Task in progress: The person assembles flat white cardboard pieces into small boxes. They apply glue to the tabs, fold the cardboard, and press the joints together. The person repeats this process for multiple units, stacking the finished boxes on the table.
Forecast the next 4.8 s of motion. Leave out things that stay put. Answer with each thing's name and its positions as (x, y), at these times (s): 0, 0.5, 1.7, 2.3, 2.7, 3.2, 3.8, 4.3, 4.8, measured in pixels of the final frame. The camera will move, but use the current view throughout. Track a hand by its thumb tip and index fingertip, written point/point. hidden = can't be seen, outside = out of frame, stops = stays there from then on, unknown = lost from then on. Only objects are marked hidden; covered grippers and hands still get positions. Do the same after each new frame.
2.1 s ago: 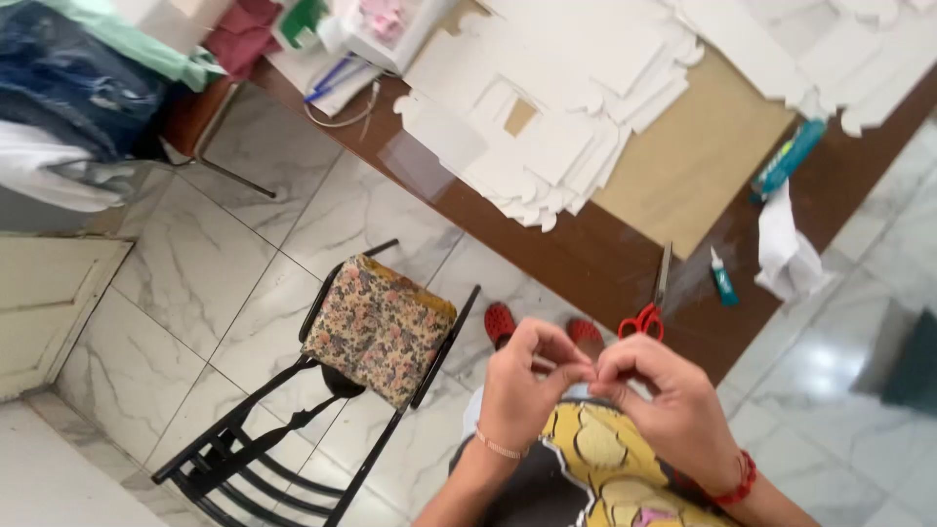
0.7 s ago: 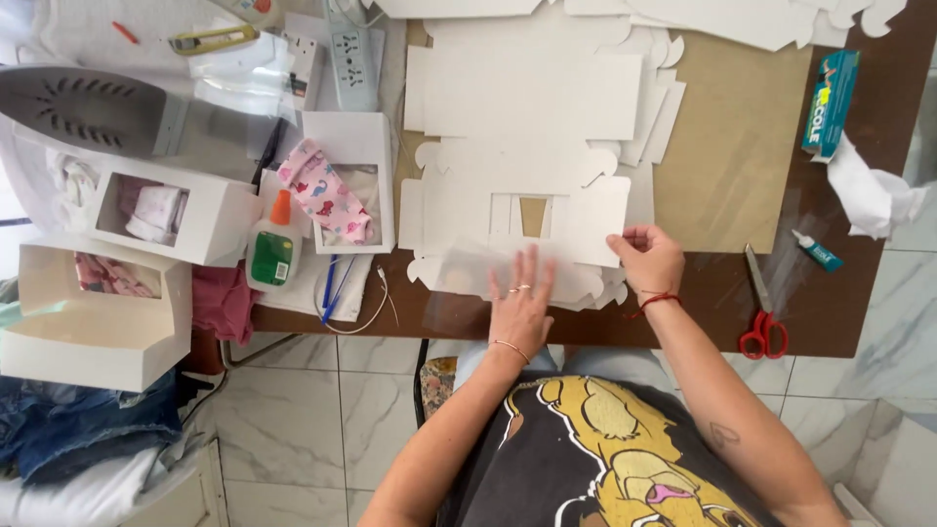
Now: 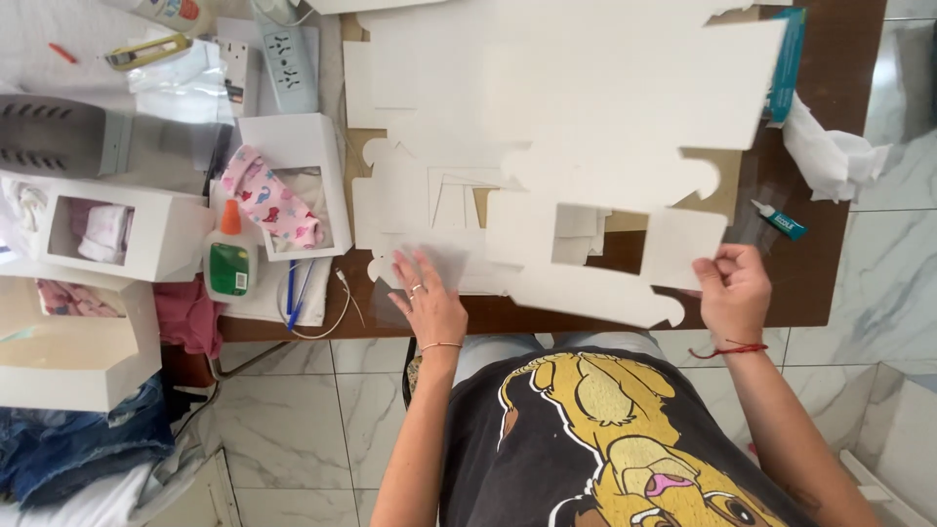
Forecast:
flat white cardboard box blank with window: (621, 164) (595, 159) stops
clear plastic sheet: (427, 274) (424, 259) (588, 227) (597, 232) (599, 234) (618, 219) (654, 193) (726, 181) (712, 185)
red-handled scissors: (729, 278) (729, 278) (729, 278) (729, 278) (729, 278) (729, 278) (732, 282) (785, 355) (767, 338)
left hand: (451, 294)/(415, 253) (453, 289)/(405, 268) (537, 273)/(530, 225) (546, 255)/(534, 233) (551, 255)/(537, 237) (575, 245)/(557, 230) (623, 244)/(619, 233) (697, 237)/(689, 224) (693, 234)/(684, 223)
right hand: (697, 259)/(713, 254) (685, 243)/(697, 231) (632, 236)/(637, 222) (630, 242)/(640, 197) (630, 245)/(644, 211) (643, 241)/(655, 229) (726, 320)/(745, 294) (795, 401)/(745, 360) (757, 384)/(736, 339)

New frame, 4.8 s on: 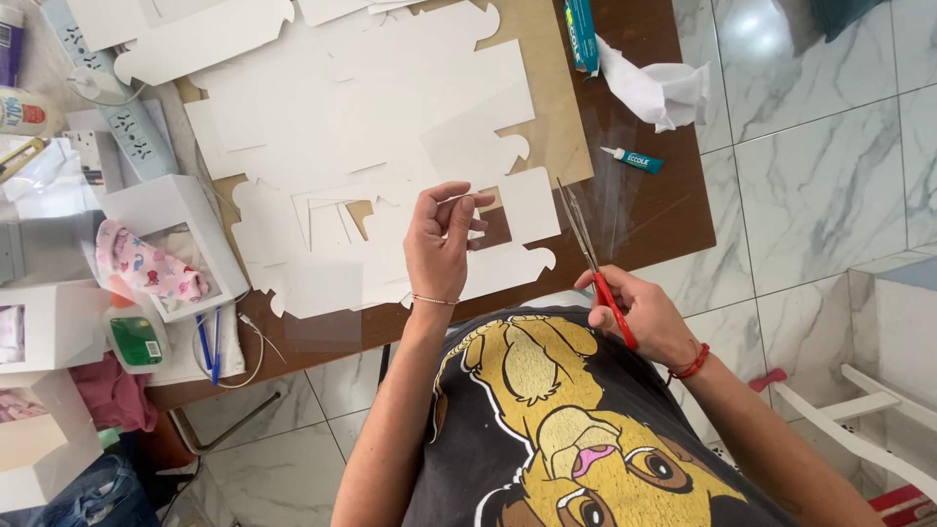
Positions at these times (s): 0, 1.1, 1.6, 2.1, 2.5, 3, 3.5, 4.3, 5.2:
clear plastic sheet: (468, 149) (490, 164) (541, 215) (567, 230) (568, 231) (563, 229) (504, 226) (464, 224) (465, 223)
red-handled scissors: (597, 274) (593, 272) (599, 259) (615, 257) (613, 250) (610, 245) (597, 223) (587, 226) (587, 226)
left hand: (468, 197)/(466, 190) (481, 206)/(481, 199) (509, 227)/(512, 217) (532, 239)/(534, 233) (536, 240)/(540, 233) (528, 240)/(533, 232) (492, 253)/(481, 247) (434, 266)/(428, 263) (428, 259)/(417, 268)
right hand: (585, 318)/(582, 283) (570, 308)/(579, 300) (575, 287)/(579, 281) (591, 282)/(594, 283) (588, 274)/(594, 278) (586, 267)/(594, 273) (604, 257)/(610, 227) (507, 230)/(512, 220) (508, 231)/(513, 222)

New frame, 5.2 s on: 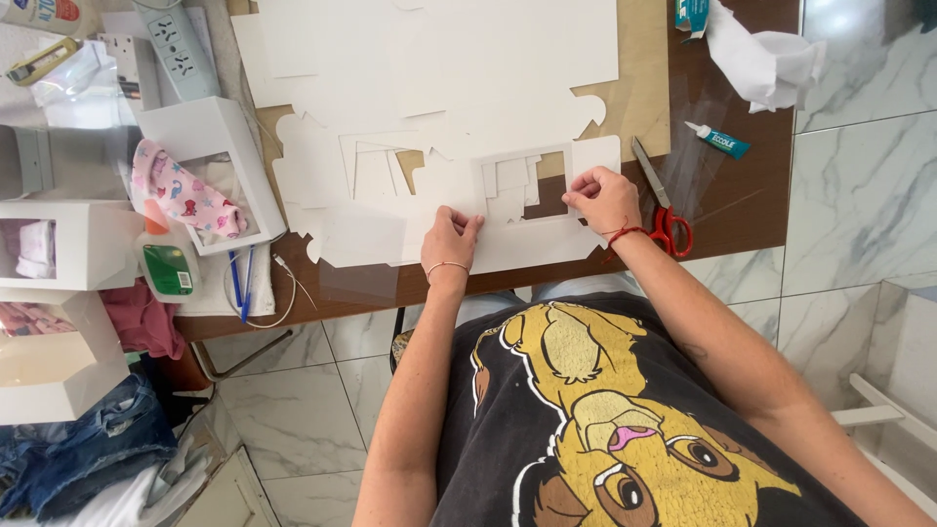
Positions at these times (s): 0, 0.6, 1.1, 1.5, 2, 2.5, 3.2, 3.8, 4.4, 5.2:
clear plastic sheet: (523, 186) (522, 186) (521, 185) (528, 181) (447, 196) (436, 208) stops
small teal glue tube: (719, 141) (719, 141) (719, 141) (719, 141) (717, 142) (618, 165) (598, 167) (601, 201) (562, 220) (531, 227)
left hand: (479, 220)/(466, 228) (480, 224)/(466, 228) (475, 225)/(466, 204) (502, 206)/(477, 197) (420, 219)/(421, 220) (433, 234)/(435, 237) stops
right hand: (567, 199)/(574, 190) (569, 199)/(574, 190) (566, 198)/(574, 190) (564, 197)/(571, 191) (714, 157)/(726, 138) (607, 164)/(613, 158) (592, 166)/(595, 163) (592, 201)/(595, 198) (553, 220)/(554, 215) (525, 228)/(526, 226)

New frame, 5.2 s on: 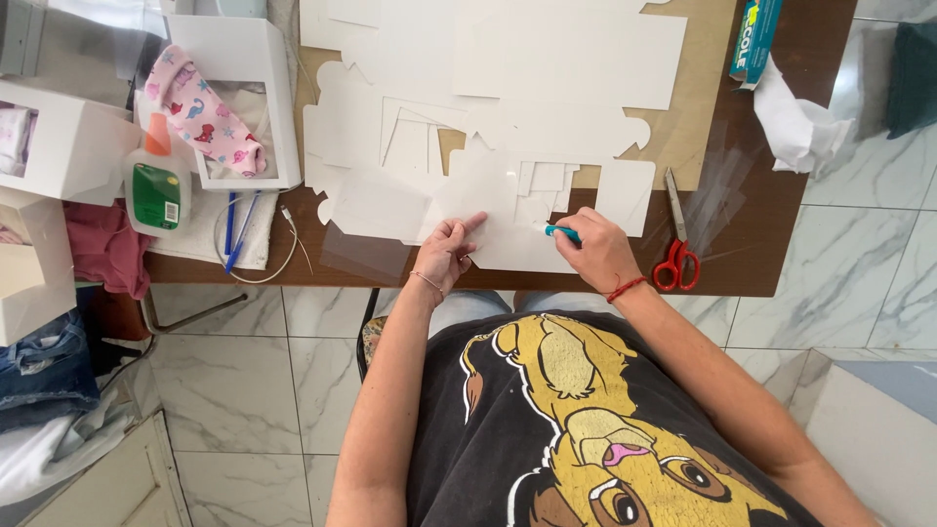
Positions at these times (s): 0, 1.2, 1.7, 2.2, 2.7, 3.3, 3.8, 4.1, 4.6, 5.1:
clear plastic sheet: (473, 198) (463, 202) (464, 203) (465, 203) (465, 203) (466, 203) (513, 191) (555, 191) stops
small teal glue tube: (562, 233) (545, 218) (536, 192) (548, 156) (582, 157) (654, 166) (723, 194) (736, 192) stops
left hand: (462, 222)/(462, 227) (457, 222)/(457, 228) (456, 223)/(458, 229) (457, 222)/(459, 229) (456, 223)/(459, 228) (458, 222)/(460, 228) (502, 220)/(500, 219) (526, 205)/(526, 203) (516, 205)/(508, 194) (514, 201)/(497, 198)
right hand: (557, 232)/(558, 231) (541, 217)/(540, 215) (527, 191)/(530, 191) (541, 155)/(544, 156) (576, 157)/(576, 159) (647, 169)/(648, 161) (716, 204)/(738, 197) (623, 194)/(627, 190) (609, 189)/(613, 187) (602, 188)/(610, 187)

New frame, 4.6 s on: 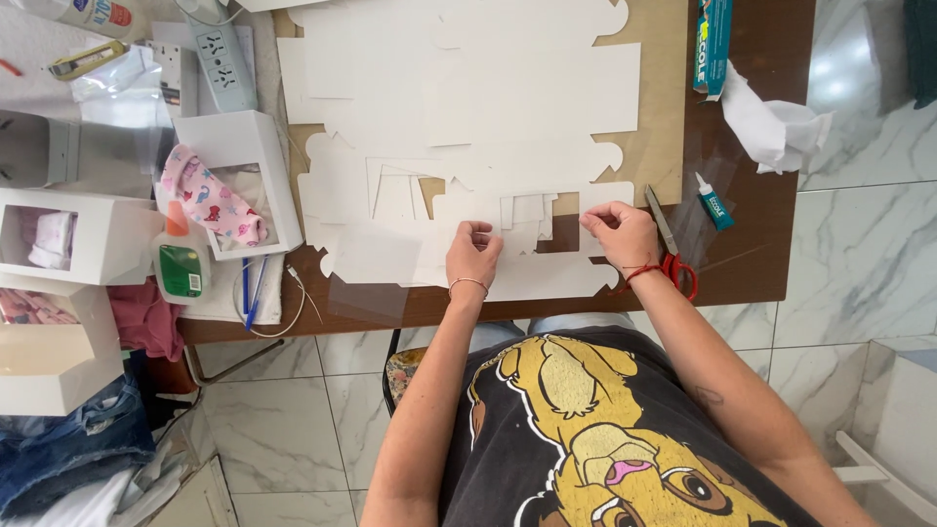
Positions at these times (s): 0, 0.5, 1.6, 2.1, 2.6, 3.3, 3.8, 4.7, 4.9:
crumpled white cloth: (773, 127) (773, 127) (773, 127) (773, 127) (773, 127) (773, 127) (770, 110) (588, 207) (596, 216)
left hand: (499, 242)/(491, 231) (496, 239)/(480, 237) (496, 239)/(478, 239) (495, 240)/(479, 240) (496, 239)/(479, 240) (511, 230)/(520, 218) (496, 251)/(520, 226) stops
right hand: (585, 216)/(589, 214) (580, 215)/(589, 213) (579, 216)/(588, 216) (577, 215)/(588, 215) (577, 214)/(589, 215) (574, 218)/(576, 197) (773, 127)/(791, 110) (580, 204)/(579, 185) (592, 211)/(595, 198)

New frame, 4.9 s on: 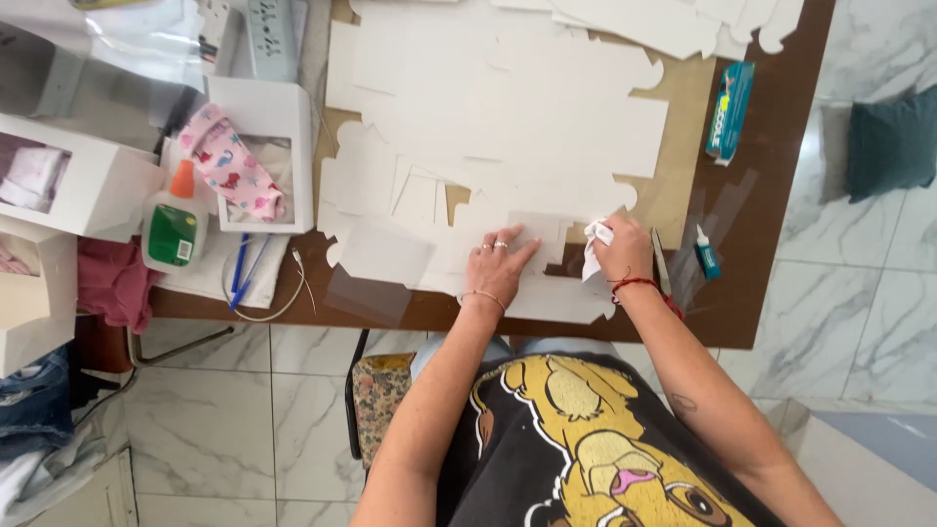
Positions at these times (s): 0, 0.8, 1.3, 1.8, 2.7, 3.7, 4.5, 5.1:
clear plastic sheet: (552, 249) (552, 249) (552, 249) (552, 249) (552, 249) (552, 249) (552, 249) (575, 248)
crumpled white cloth: (596, 246) (569, 299) (545, 297) (573, 287) (553, 249) (595, 240) (744, 233) (761, 264)
left hand: (512, 259)/(537, 245) (494, 263)/(529, 227) (492, 263)/(528, 228) (500, 266)/(524, 247) (516, 314)/(502, 268) (525, 313)/(506, 269) (465, 249)/(444, 234) (485, 237)/(454, 226)
right hand: (598, 240)/(602, 228) (556, 290)/(557, 279) (530, 281)/(530, 276) (564, 275)/(573, 262) (503, 263)/(502, 261) (582, 223)/(585, 218) (728, 260)/(744, 237) (645, 268)/(656, 251)

